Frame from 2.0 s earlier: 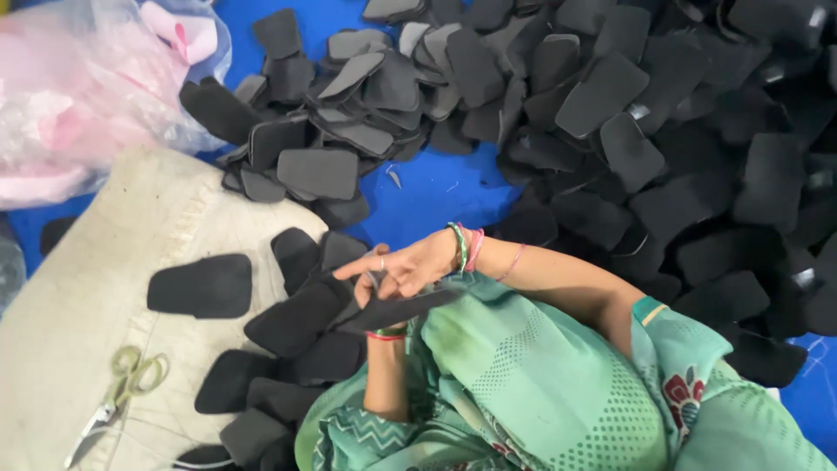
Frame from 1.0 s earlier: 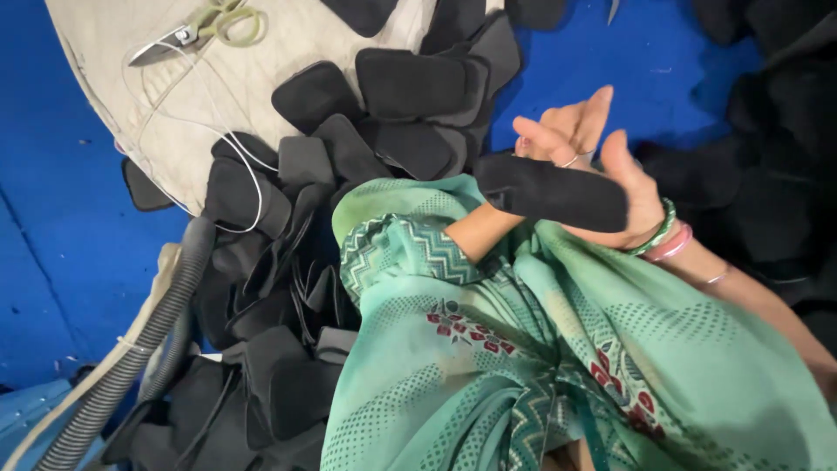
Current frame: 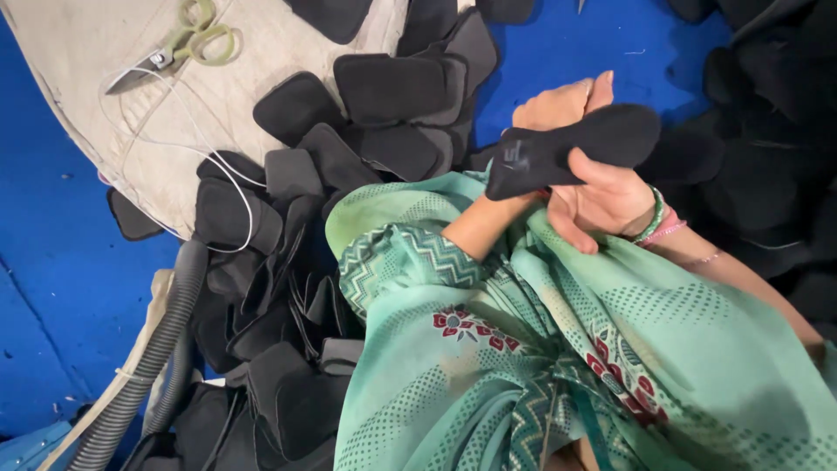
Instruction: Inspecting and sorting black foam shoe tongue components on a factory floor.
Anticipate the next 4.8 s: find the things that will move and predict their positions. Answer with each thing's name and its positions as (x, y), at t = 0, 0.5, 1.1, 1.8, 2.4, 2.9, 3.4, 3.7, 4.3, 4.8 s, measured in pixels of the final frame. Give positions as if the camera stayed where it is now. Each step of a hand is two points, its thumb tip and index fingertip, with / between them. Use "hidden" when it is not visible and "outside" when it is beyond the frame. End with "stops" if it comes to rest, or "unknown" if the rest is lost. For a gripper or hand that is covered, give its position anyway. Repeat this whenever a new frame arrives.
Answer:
black foam shoe tongue with logo: (573, 150) (572, 164) (600, 105) (599, 102) (734, 59) hidden hidden hidden hidden hidden
black foam shoe tongue with logo: (330, 14) (330, 14) (330, 14) (330, 14) (330, 14) (422, 5) (550, 89) (549, 98) (542, 117) (536, 112)
left hand: (603, 78)/(581, 111) (619, 82)/(598, 107) (538, 156)/(550, 141) (508, 150)/(577, 139) (517, 92)/(511, 66) (379, 20)/outside (516, 120)/(543, 91) (518, 122)/(530, 115) (516, 119)/(522, 106) (512, 100)/(515, 88)
right hand: (574, 152)/(517, 196) (577, 218)/(565, 228) (630, 78)/(595, 61) (622, 88)/(595, 71) (728, 70)/(772, 13) (676, 93)/(689, 68) (539, 108)/(575, 60) (554, 145)/(548, 97) (552, 123)/(553, 94) (549, 117)/(548, 94)

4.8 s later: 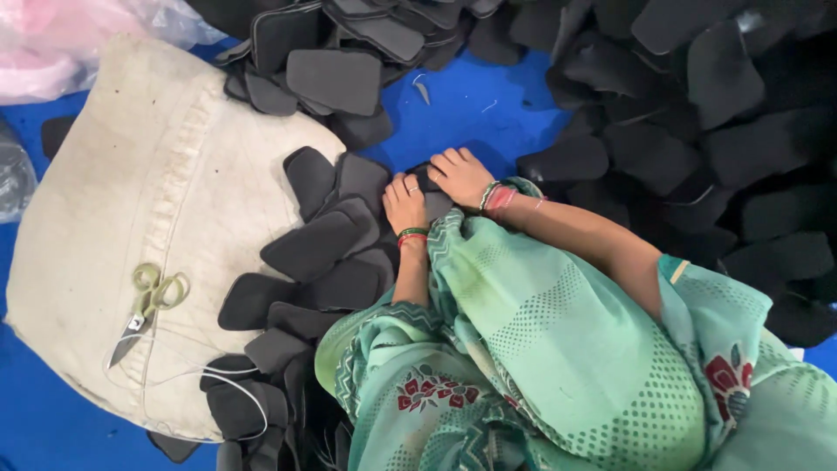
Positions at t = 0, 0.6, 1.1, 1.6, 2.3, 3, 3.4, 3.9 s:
black foam shoe tongue with logo: (429, 187) (435, 188) (419, 192) (433, 219) (384, 269) (387, 205) (381, 217) (378, 234)
left hand: (412, 185)/(409, 176) (424, 195)/(418, 178) (417, 195)/(427, 193) (407, 186)/(425, 187) (395, 195)/(407, 184) (387, 191)/(379, 178) (388, 194)/(369, 177) (366, 180)/(370, 184)
right hand: (442, 184)/(430, 170) (442, 183)/(435, 164) (440, 183)/(428, 174) (417, 201)/(402, 200) (409, 178)/(366, 197) (393, 225)/(379, 208) (431, 205)/(463, 239) (431, 218)/(439, 263)

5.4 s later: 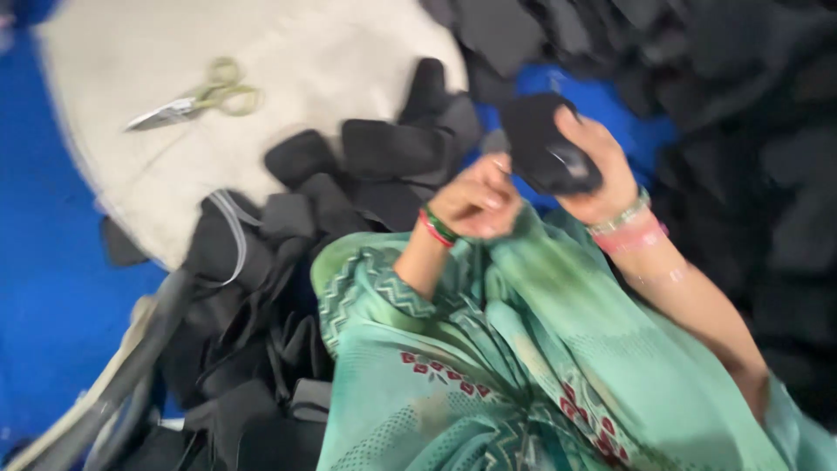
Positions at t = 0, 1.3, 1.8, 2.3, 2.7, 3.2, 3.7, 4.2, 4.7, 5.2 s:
black foam shoe tongue with logo: (548, 144) (564, 164) (585, 156) (585, 172) (593, 175) (581, 169) (581, 166) (584, 165) (584, 169) (552, 221)
left hand: (495, 200)/(513, 171) (533, 176)/(514, 197) (547, 183)/(532, 202) (554, 185)/(533, 217) (546, 193)/(549, 194) (544, 194)/(526, 215) (536, 158)/(523, 190) (536, 157)/(523, 190) (539, 139)/(543, 157) (567, 158)/(574, 176)
right hand: (571, 114)/(536, 118) (601, 151)/(587, 157) (602, 140)/(592, 134) (599, 146)/(594, 133) (577, 198)/(578, 186) (608, 163)/(601, 179) (585, 192)/(575, 193) (586, 205)/(583, 199) (589, 179)/(596, 216) (550, 239)/(531, 262)

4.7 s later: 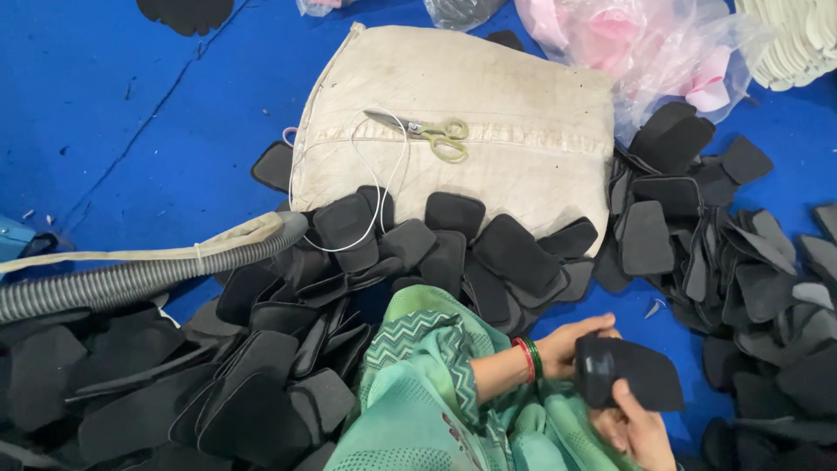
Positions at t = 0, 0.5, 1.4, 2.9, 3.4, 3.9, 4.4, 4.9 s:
black foam shoe tongue with logo: (628, 374) (584, 391) (633, 387) (644, 364) hidden hidden hidden hidden
left hand: (614, 327)/(609, 341) (619, 357)/(612, 375) (604, 338)/(603, 338) (600, 342)/(594, 342) (454, 187)/(515, 173) (574, 299)/(579, 290) (554, 359)/(563, 351) (554, 362)/(566, 357)
right hand: (621, 387)/(608, 419) (575, 402)/(542, 410) (604, 376)/(586, 411) (672, 371)/(687, 353) (782, 439)/(779, 432) (539, 384)/(536, 372) (632, 336)/(638, 328) (798, 354)/(810, 343)

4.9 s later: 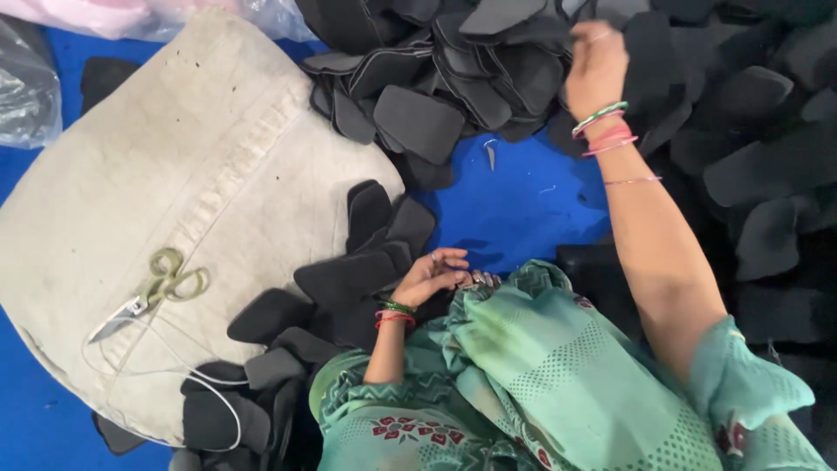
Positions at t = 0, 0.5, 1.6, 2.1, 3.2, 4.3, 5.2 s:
black foam shoe tongue with logo: (547, 35) (457, 221) (450, 259) (453, 265) (451, 271) (426, 269) (415, 389)
left hand: (459, 276)/(464, 256) (435, 263)/(451, 237) (451, 263)/(445, 244) (441, 265)/(435, 241) (443, 276)/(442, 258) (424, 248)/(428, 251) (435, 263)/(435, 260)
right hand: (571, 56)/(567, 41) (476, 230)/(460, 209) (462, 280)/(459, 247) (460, 280)/(456, 255) (460, 261)/(455, 242) (452, 281)/(443, 257) (438, 417)/(395, 369)

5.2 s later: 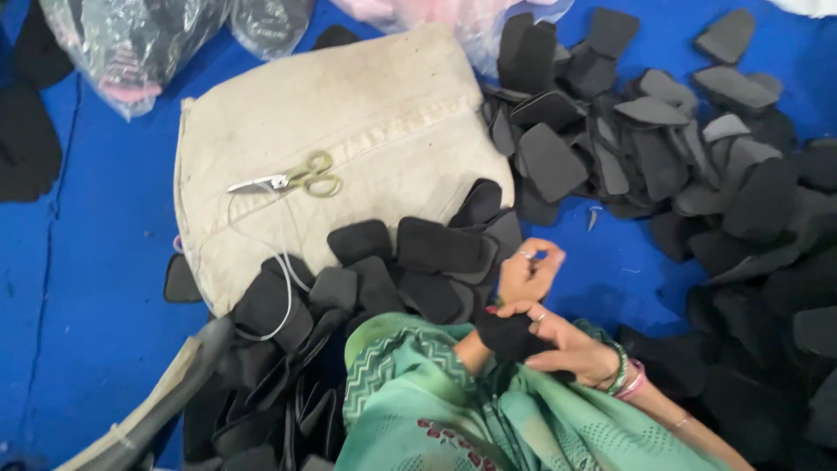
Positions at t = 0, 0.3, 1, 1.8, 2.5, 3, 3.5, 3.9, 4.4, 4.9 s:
black foam shoe tongue with logo: (514, 338) (527, 321) (546, 280) (525, 327) (540, 321) (615, 274) (593, 276) (626, 251) (597, 258) (594, 274)
left hand: (562, 259)/(562, 258) (543, 236)/(541, 233) (546, 232)/(545, 226) (568, 264)/(568, 256) (567, 267)/(567, 260) (563, 266)/(569, 260) (555, 265)/(560, 258) (562, 257)/(570, 230) (585, 304)/(569, 303) (581, 323)/(569, 333)
right hand: (528, 368)/(501, 316) (547, 344)/(531, 282) (535, 296)/(528, 302) (520, 341)/(530, 394) (524, 357)/(502, 373) (603, 292)/(598, 284) (557, 317)/(563, 318) (657, 245)/(629, 235) (604, 238)/(582, 245) (592, 246)/(593, 260)

